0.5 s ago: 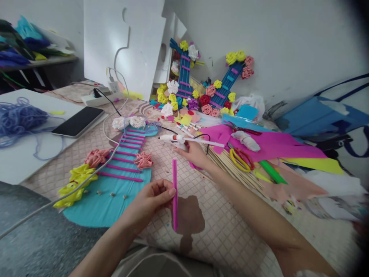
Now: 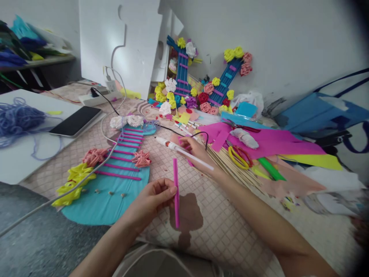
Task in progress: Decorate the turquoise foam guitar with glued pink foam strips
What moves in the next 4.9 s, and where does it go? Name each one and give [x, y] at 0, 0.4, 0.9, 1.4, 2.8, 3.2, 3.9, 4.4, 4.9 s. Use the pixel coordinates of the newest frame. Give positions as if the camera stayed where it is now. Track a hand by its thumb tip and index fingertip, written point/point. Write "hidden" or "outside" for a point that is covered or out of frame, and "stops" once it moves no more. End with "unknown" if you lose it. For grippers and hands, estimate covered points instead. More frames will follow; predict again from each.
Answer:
pink foam strip: [176, 192] [176, 197] [177, 200] [179, 198] [182, 183] [181, 182] [179, 180] [179, 180] [186, 186]
white hot glue gun: [169, 144] [174, 134] [169, 138] stops
left hand: [179, 188]/[176, 192] [179, 193]/[176, 195] [180, 195]/[177, 198] [182, 194]/[178, 196] [185, 182]/[183, 183] [184, 181]/[181, 183] [179, 178]/[176, 180] [181, 178]/[178, 180] [190, 188]/[187, 191]
right hand: [178, 151]/[179, 141] [180, 148]/[178, 139] [177, 148]/[178, 140] [179, 149]/[179, 139] [196, 210]/[186, 183] [192, 223]/[186, 185] [197, 235]/[191, 192] [204, 233]/[195, 191] [196, 216]/[187, 181]

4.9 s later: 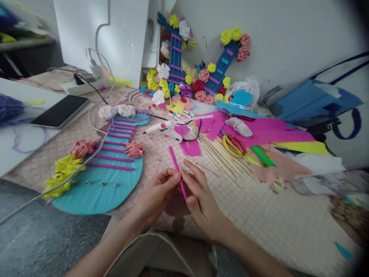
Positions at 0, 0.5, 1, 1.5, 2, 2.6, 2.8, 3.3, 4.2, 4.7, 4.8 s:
pink foam strip: [178, 174] [181, 179] [183, 183] [189, 197] [190, 199] [189, 194] [189, 195] [183, 182] [179, 174] stops
left hand: [182, 175]/[179, 179] [185, 179]/[180, 181] [187, 181]/[182, 183] [194, 193]/[191, 193] [194, 194]/[191, 195] [193, 191]/[190, 192] [193, 190]/[190, 191] [185, 180]/[183, 181] [182, 174]/[180, 175] [181, 174]/[177, 174] [181, 174]/[176, 174]
right hand: [187, 201]/[179, 169] [188, 195]/[182, 163] [196, 176]/[187, 155] [190, 159]/[190, 172] [191, 157]/[192, 170] [191, 161]/[187, 169] [186, 166]/[190, 174] [187, 173]/[183, 167] [188, 202]/[181, 173] [190, 208]/[186, 171] [184, 207]/[182, 173]

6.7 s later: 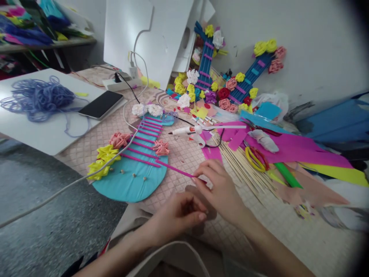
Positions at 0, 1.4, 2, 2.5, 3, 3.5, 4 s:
pink foam strip: [176, 170] [164, 170] [204, 180] [201, 181] [197, 181] [192, 177] [190, 173]
short wooden skewer: [225, 175] [225, 175] [225, 175] [225, 175] [218, 169] hidden hidden
left hand: [209, 218]/[207, 215] [196, 231]/[201, 234] [206, 180]/[202, 178] [205, 179]/[198, 180] [201, 178]/[195, 178] [195, 173]/[190, 173] [194, 170]/[188, 170]
right hand: [198, 177]/[196, 180] [182, 176]/[179, 178] [211, 189]/[209, 198] [205, 190]/[203, 198] [222, 176]/[221, 174] [234, 165]/[233, 167] [196, 170]/[197, 179]

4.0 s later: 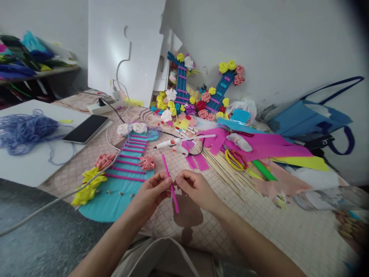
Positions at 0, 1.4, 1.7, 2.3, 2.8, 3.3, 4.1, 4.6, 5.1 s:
pink foam strip: [171, 183] [154, 178] [152, 176] [149, 175] [150, 177] [150, 179] [150, 181] [150, 184] [150, 185]
white hot glue gun: [170, 144] [169, 144] [182, 141] [187, 158] [187, 158] [186, 166] [182, 164] [183, 157] [183, 155]
left hand: [173, 180]/[170, 180] [155, 174]/[153, 174] [152, 172]/[152, 172] [150, 172]/[151, 170] [150, 174]/[151, 171] [151, 174]/[152, 174] [152, 176]/[152, 176] [152, 179]/[151, 180] [152, 181]/[151, 181]
right hand: [176, 179]/[179, 188] [173, 152]/[176, 152] [182, 155]/[179, 151] [187, 170]/[183, 168] [187, 171]/[182, 164] [186, 176]/[183, 174] [184, 175]/[183, 176] [183, 167]/[182, 170] [183, 167]/[180, 165]

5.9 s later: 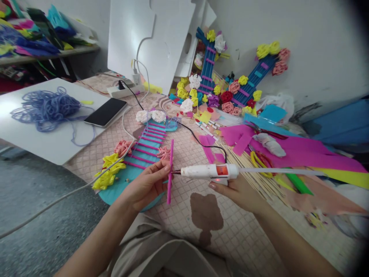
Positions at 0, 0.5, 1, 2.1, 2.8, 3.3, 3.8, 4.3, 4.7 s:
pink foam strip: [171, 172] [169, 167] [168, 162] [172, 180] [169, 173] [172, 169] [172, 172] [179, 183] [182, 185]
white hot glue gun: [209, 172] [207, 177] [207, 185] [208, 150] [182, 102] [180, 103] [184, 102] [194, 141] [195, 141]
left hand: [173, 167]/[172, 166] [171, 163]/[171, 160] [170, 158]/[172, 155] [175, 176]/[173, 176] [171, 168]/[169, 169] [175, 165]/[171, 165] [175, 168]/[171, 169] [182, 179]/[177, 180] [187, 183]/[181, 183]
right hand: [208, 183]/[205, 181] [208, 187]/[212, 192] [209, 196]/[213, 194] [206, 162]/[208, 169] [177, 110]/[178, 110] [178, 114]/[180, 110] [186, 110]/[187, 111] [204, 147]/[202, 145] [202, 149]/[204, 141]

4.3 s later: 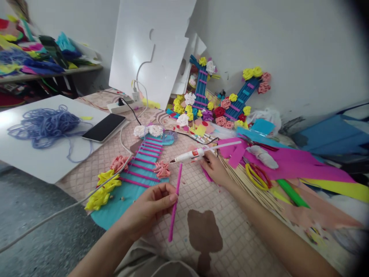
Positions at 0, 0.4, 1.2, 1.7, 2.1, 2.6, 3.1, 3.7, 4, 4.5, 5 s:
pink foam strip: [176, 201] [180, 203] [207, 211] [205, 212] [174, 199] [148, 195] [145, 193] [134, 193] stops
left hand: [179, 197]/[174, 198] [185, 201]/[179, 201] [200, 213]/[201, 219] [198, 218]/[201, 217] [127, 208]/[131, 206] [109, 202]/[113, 197] [116, 191]/[115, 198] [114, 192]/[112, 197] [115, 192]/[113, 197] stops
right hand: [201, 161]/[199, 159] [198, 163]/[200, 155] [218, 212]/[219, 219] [212, 212]/[216, 220] [189, 202]/[190, 209] [163, 196]/[165, 201] [160, 194]/[161, 201] [152, 193]/[153, 198] [152, 193]/[152, 198] [149, 192]/[150, 197] [146, 196]/[148, 200]

